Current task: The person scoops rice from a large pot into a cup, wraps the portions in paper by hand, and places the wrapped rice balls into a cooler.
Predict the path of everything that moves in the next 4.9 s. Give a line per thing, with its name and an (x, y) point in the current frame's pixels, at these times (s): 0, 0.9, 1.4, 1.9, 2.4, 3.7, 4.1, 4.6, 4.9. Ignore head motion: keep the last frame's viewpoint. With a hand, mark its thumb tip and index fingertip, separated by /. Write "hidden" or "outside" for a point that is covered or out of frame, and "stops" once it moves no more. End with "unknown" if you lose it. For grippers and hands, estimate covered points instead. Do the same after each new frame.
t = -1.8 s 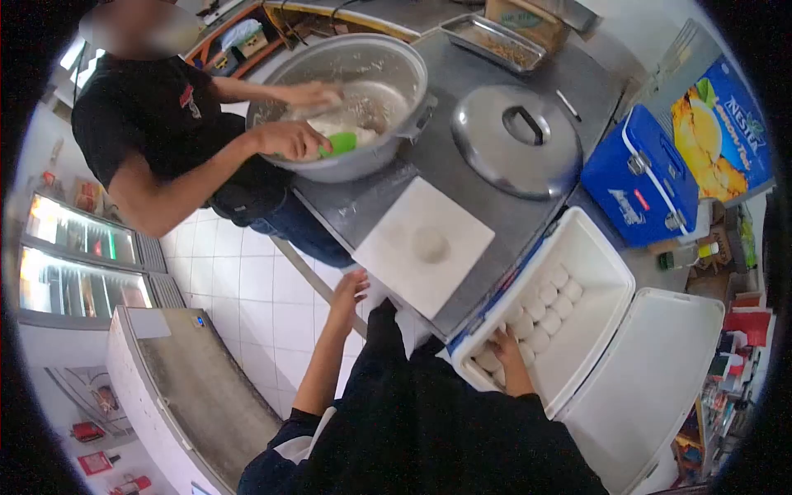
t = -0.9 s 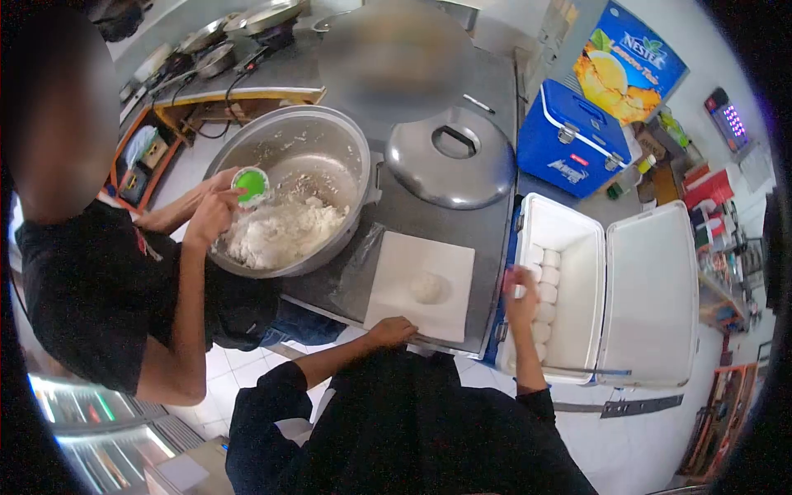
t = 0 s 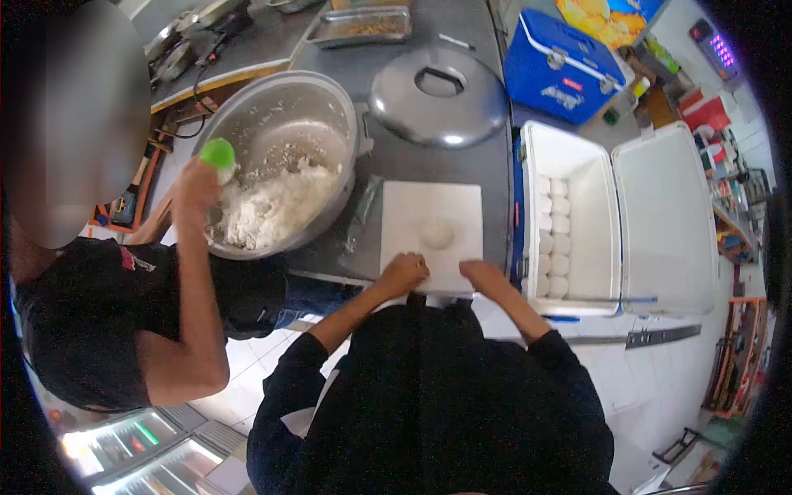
rice ball with white paper wrapper: (436, 234) (438, 234) (439, 224) (438, 216) (441, 222) (434, 226) (435, 232) (437, 231) (499, 221)
left hand: (424, 277)/(424, 274) (445, 262)/(453, 237) (447, 252)/(448, 222) (433, 200)/(432, 187) (438, 216)/(439, 213) (416, 234)/(414, 220) (414, 241)/(416, 231) (428, 243)/(430, 234) (488, 234)/(486, 225)
right hand: (467, 275)/(465, 272) (474, 241)/(484, 234) (477, 213)/(485, 205) (474, 201)/(481, 188) (436, 247)/(436, 226) (455, 229)/(453, 219) (455, 233)/(448, 224) (444, 246)/(454, 216) (484, 227)/(514, 205)

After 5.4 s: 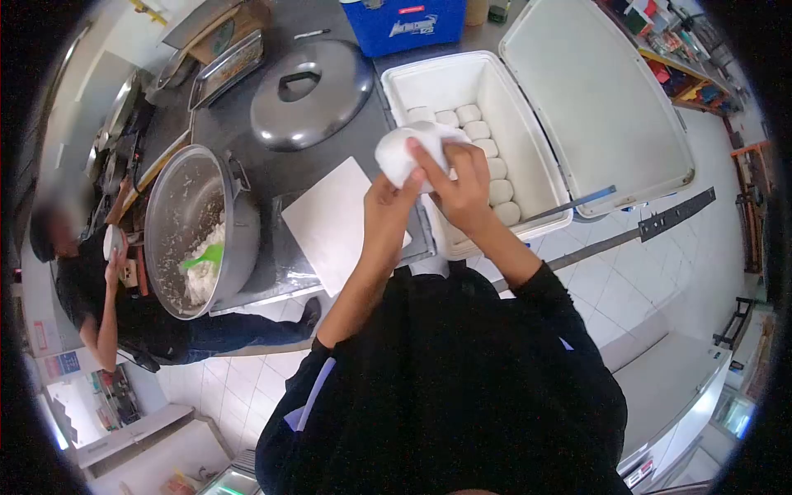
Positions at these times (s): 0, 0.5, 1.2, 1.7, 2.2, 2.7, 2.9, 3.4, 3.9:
rice ball with white paper wrapper: (410, 153) (467, 141) (476, 191) (460, 230) (461, 228) (451, 223) stops
left hand: (413, 170)/(414, 160) (463, 143)/(466, 125) (407, 191)/(370, 188) (391, 239)/(361, 228) (392, 274)/(376, 259) (353, 265)/(357, 250) (355, 256)/(356, 252) (352, 256)/(352, 251) (358, 263)/(354, 253)
right hand: (430, 171)/(415, 141) (498, 150)/(500, 116) (473, 180)/(471, 188) (452, 230)/(456, 220) (455, 228)/(466, 216) (385, 250)/(374, 243) (385, 251)/(378, 246) (381, 240)/(378, 237) (383, 249)/(382, 245)

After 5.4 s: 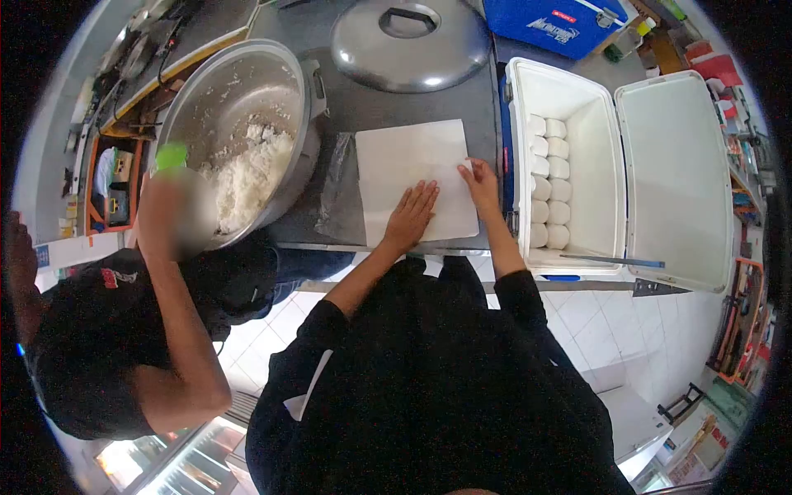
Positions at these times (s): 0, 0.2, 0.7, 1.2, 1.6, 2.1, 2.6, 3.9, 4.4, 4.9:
rice ball with white paper wrapper: (421, 181) (421, 177) (417, 162) (419, 166) (420, 164) (422, 165) (422, 175) (420, 173) (416, 177) (489, 166)
left hand: (432, 215)/(437, 189) (431, 212)/(432, 184) (429, 199)/(423, 165) (408, 156)/(412, 150) (404, 176)/(412, 163) (404, 174)/(407, 165) (404, 191)/(409, 183) (395, 187)/(397, 179) (396, 184)/(398, 172) (470, 171)/(473, 164)
right hand: (455, 171)/(465, 163) (460, 198)/(470, 186) (437, 131)/(444, 109) (421, 201)/(413, 184) (460, 151)/(441, 145) (462, 156)/(451, 151) (450, 188)/(438, 172) (442, 176)/(437, 171) (422, 194)/(423, 157) (477, 171)/(510, 142)

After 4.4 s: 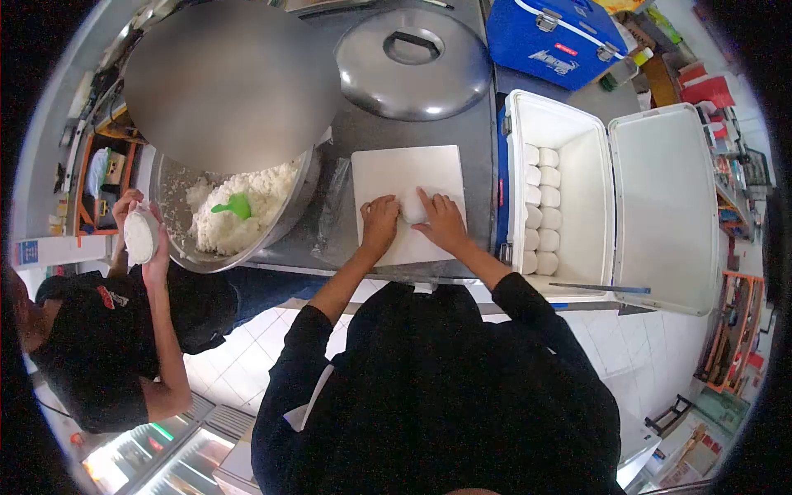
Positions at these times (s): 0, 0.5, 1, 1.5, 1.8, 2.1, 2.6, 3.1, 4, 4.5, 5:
rice ball with white paper wrapper: (413, 207) (502, 210) (617, 227) (632, 218) (606, 201) (555, 163) (534, 151) hidden hidden (535, 152) (535, 152)
left hand: (394, 213)/(397, 202) (473, 212)/(477, 206) (581, 213)/(571, 196) (604, 201)/(602, 194) (592, 201)/(575, 189) (551, 211)/(528, 195) (434, 269)/(422, 267) (414, 258)/(418, 242) (412, 253)/(410, 248) (420, 248)/(419, 244) (418, 250)/(411, 240)
right hand: (419, 224)/(422, 189) (478, 209)/(511, 183) (607, 233)/(618, 213) (616, 235)/(632, 203) (604, 204)/(596, 192) (552, 158)/(547, 159) (538, 147)/(537, 148) (533, 149)/(538, 138) (446, 247)/(444, 244) (445, 243)/(441, 239) (444, 240)/(447, 237)

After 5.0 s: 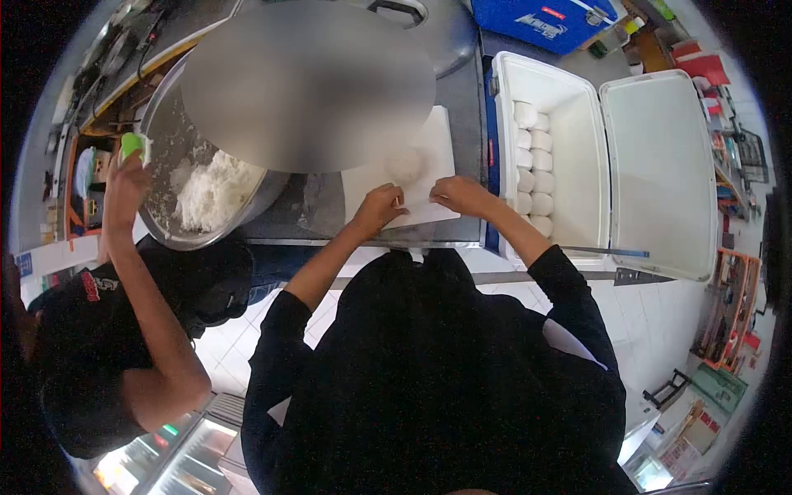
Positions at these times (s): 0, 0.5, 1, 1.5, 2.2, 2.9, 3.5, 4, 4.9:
rice ball with white paper wrapper: (403, 165) (405, 164) (402, 165) (406, 162) (405, 165) (400, 165) (405, 159) (402, 146) (408, 149)
left hand: (407, 212)/(400, 202) (369, 201)/(367, 197) (391, 188)/(390, 170) (410, 172)/(403, 145) (397, 212)/(392, 202) (361, 166)/(360, 171) (410, 186)/(416, 159) (396, 152)/(391, 120) (396, 163)/(407, 152)
right hand: (434, 200)/(437, 198) (444, 186)/(445, 181) (440, 148)/(440, 147) (450, 167)/(454, 167) (448, 203)/(449, 194) (435, 152)/(438, 155) (444, 170)/(445, 170) (426, 119)/(434, 80) (439, 140)/(425, 130)

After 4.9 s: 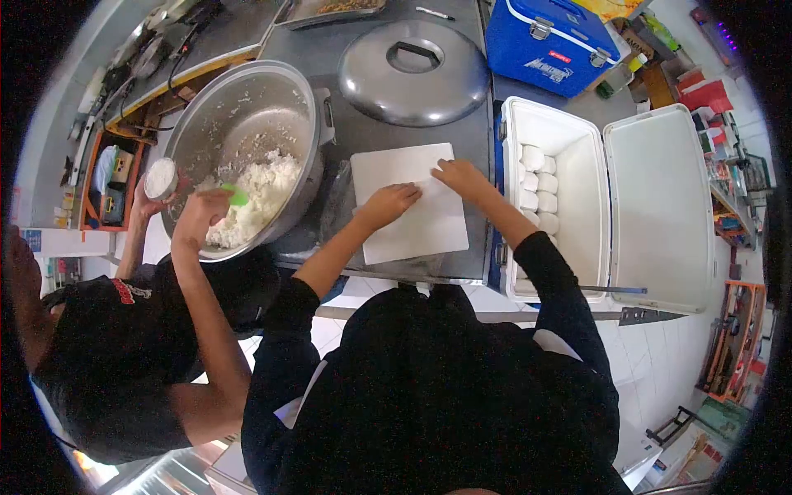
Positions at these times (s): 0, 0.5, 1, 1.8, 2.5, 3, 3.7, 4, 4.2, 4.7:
rice ball with white paper wrapper: (420, 189) (422, 202) (418, 194) (415, 211) (480, 212) (571, 224) (608, 234) (591, 225) (557, 203) (530, 180)
left hand: (407, 202)/(418, 192) (406, 229)/(410, 208) (398, 203)/(398, 185) (394, 214)/(395, 213) (462, 219)/(457, 215) (562, 225)/(554, 212) (604, 233)/(598, 220) (591, 233)/(571, 209) (555, 210)/(534, 189) (410, 295)/(396, 294)
right hand: (449, 182)/(436, 172) (436, 223)/(433, 206) (435, 205)/(435, 186) (432, 230)/(432, 220) (474, 215)/(498, 195) (589, 237)/(592, 221) (618, 250)/(621, 221) (600, 227)/(590, 218) (568, 192)/(557, 195) (533, 170)/(537, 177)

